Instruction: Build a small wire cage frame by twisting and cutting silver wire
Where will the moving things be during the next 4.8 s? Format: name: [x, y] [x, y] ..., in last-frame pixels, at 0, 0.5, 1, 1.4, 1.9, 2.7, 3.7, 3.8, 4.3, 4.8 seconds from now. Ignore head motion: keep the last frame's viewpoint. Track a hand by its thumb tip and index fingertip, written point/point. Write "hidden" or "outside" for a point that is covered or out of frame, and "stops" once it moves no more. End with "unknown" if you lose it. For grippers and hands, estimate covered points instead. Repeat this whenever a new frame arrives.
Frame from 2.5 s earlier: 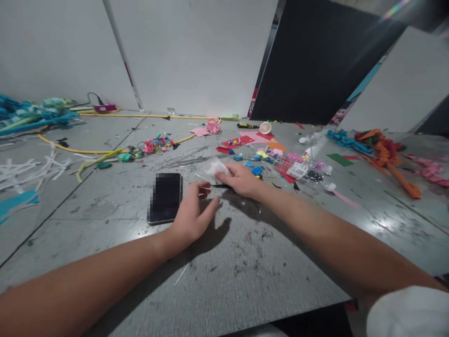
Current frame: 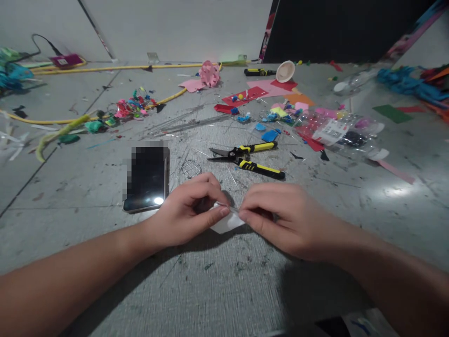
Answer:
small clear zip bag of white clay: [228, 220] [225, 205] [233, 193] [229, 192] [228, 200] [224, 195] [225, 205] [228, 202] [219, 187] [220, 184]
left hand: [230, 208]/[229, 211] [224, 203]/[219, 194] [232, 212]/[224, 218] [224, 213]/[211, 226] [224, 210]/[203, 227] [228, 208]/[229, 180] [226, 215]/[230, 193] [226, 211]/[227, 191] [225, 196]/[219, 175] [217, 190]/[215, 178]
right hand: [240, 214]/[247, 224] [234, 209]/[240, 218] [231, 217]/[242, 224] [231, 214]/[242, 226] [242, 208]/[251, 222] [236, 197]/[232, 197] [235, 205]/[239, 210] [241, 196]/[246, 201] [237, 187]/[240, 192] [236, 196]/[237, 191]

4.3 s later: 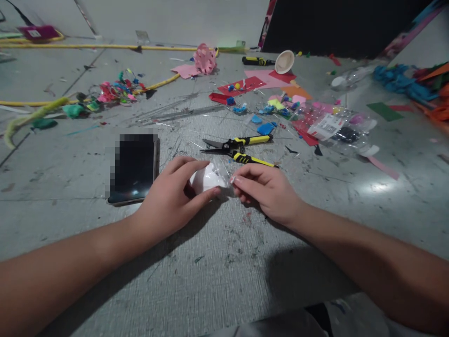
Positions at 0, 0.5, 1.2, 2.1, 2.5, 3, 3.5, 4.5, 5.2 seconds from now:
small clear zip bag of white clay: [211, 180] [212, 176] [216, 174] [219, 185] [217, 191] [215, 193] [211, 193] [213, 202] [210, 196]
small piece of white clay: hidden [230, 185] [227, 187] hidden hidden hidden hidden [246, 180] [231, 200]
left hand: [217, 189]/[212, 167] [209, 183]/[208, 170] [215, 192]/[223, 188] [214, 185]/[207, 190] [211, 188]/[209, 189] [207, 185]/[208, 190] [201, 177]/[201, 185] [206, 182]/[204, 186] [206, 176]/[203, 182]
right hand: [230, 180]/[232, 184] [228, 189]/[230, 183] [231, 187]/[229, 188] [227, 185]/[225, 184] [230, 189]/[226, 191] [227, 197]/[225, 200] [222, 201]/[217, 199] [239, 186]/[251, 191] [232, 201]/[220, 202]

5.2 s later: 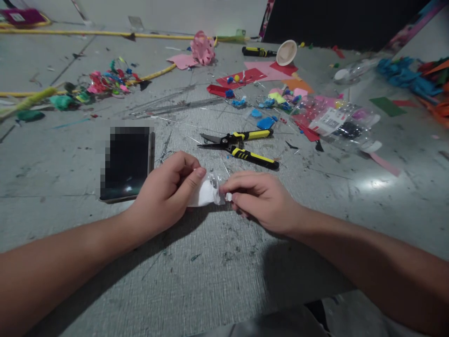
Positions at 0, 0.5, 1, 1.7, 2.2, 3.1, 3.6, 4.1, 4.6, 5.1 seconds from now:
small clear zip bag of white clay: [207, 193] [207, 198] [208, 202] [206, 186] [208, 183] [206, 186] [204, 192] [209, 190] [208, 191] [220, 179]
left hand: [202, 172]/[199, 178] [204, 175]/[202, 182] [206, 180]/[204, 185] [207, 162]/[196, 172] [208, 165]/[197, 171] [212, 172]/[201, 174] [212, 173]/[203, 176] [220, 189]/[211, 188] [223, 196]/[216, 196] [221, 191]/[216, 191]
right hand: [230, 198]/[217, 199] [222, 206]/[221, 209] [219, 212]/[226, 212] [233, 193]/[226, 189] [240, 188]/[242, 180] [219, 202]/[217, 196] [214, 208]/[208, 209] [215, 199]/[215, 185] [215, 208]/[218, 200] [226, 172]/[232, 177]

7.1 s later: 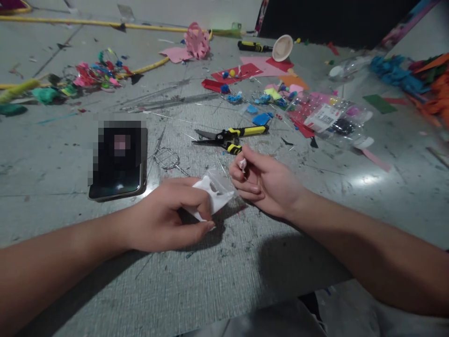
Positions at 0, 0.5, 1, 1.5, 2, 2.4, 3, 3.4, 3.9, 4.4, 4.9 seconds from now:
small clear zip bag of white clay: [212, 195] [210, 186] [207, 182] [205, 179] [208, 179] [202, 170] [207, 169] [206, 180] [199, 173] [199, 178] [200, 181]
small piece of white clay: [243, 165] [237, 162] [234, 159] [218, 195] [216, 192] [215, 190] [211, 197] [230, 183] [248, 169] hidden hidden
left hand: [211, 222]/[202, 229] [215, 213]/[205, 220] [215, 207]/[208, 214] [218, 203]/[213, 204] [219, 207]/[219, 203] [215, 188]/[211, 192] [218, 192]/[220, 198] [218, 205]/[225, 200] [211, 190]/[195, 174] [206, 200]/[201, 164] [214, 193]/[208, 175]
right hand: [233, 145]/[243, 166] [228, 163]/[231, 158] [229, 154]/[233, 163] [220, 195]/[214, 198] [222, 199]/[210, 201] [245, 163]/[236, 142] [217, 207]/[213, 207] [215, 198]/[217, 193] [242, 148]/[237, 158] [224, 179]/[219, 168] [227, 180]/[221, 180]

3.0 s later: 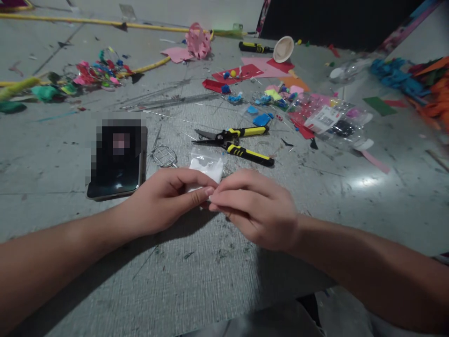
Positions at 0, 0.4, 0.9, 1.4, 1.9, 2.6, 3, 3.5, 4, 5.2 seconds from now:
small clear zip bag of white clay: [206, 168] [206, 180] [199, 173] [199, 178] [199, 181] [198, 183] [199, 184] [202, 190] [209, 193] [207, 200]
small piece of white clay: [210, 198] [229, 183] [248, 170] hidden hidden hidden hidden hidden [242, 199] hidden
left hand: [217, 192]/[219, 198] [217, 205]/[224, 200] [210, 190]/[194, 174] [205, 200]/[200, 163] [213, 193]/[207, 175] [210, 193]/[207, 178] [210, 193]/[207, 185] [206, 184]/[207, 183] [207, 181]/[203, 184] [208, 204]/[211, 203]
right hand: [216, 207]/[212, 207] [215, 198]/[216, 194] [242, 148]/[236, 158] [223, 179]/[218, 168] [227, 180]/[220, 180] [224, 190]/[217, 186] [222, 195]/[214, 190] [216, 194]/[225, 185] [218, 190]/[231, 184] [218, 199]/[221, 199]

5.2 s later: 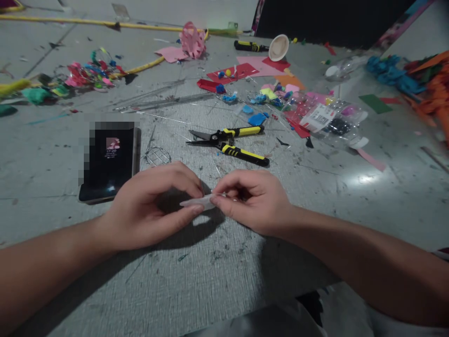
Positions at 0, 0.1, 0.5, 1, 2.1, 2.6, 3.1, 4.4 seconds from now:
small clear zip bag of white clay: [199, 202] [198, 203] [201, 204] [209, 194] [206, 162] [207, 159] [195, 153] [185, 148]
small piece of white clay: hidden hidden [235, 212] hidden hidden hidden [303, 263] [201, 179]
left hand: [201, 206]/[202, 205] [201, 205]/[204, 205] [200, 211]/[208, 213] [198, 199]/[207, 196] [189, 178]/[193, 172] [210, 210]/[215, 197] [202, 194]/[204, 177] [199, 183]/[200, 193]
right hand: [211, 201]/[214, 201] [211, 204]/[215, 205] [212, 210]/[209, 209] [216, 200]/[215, 201] unknown

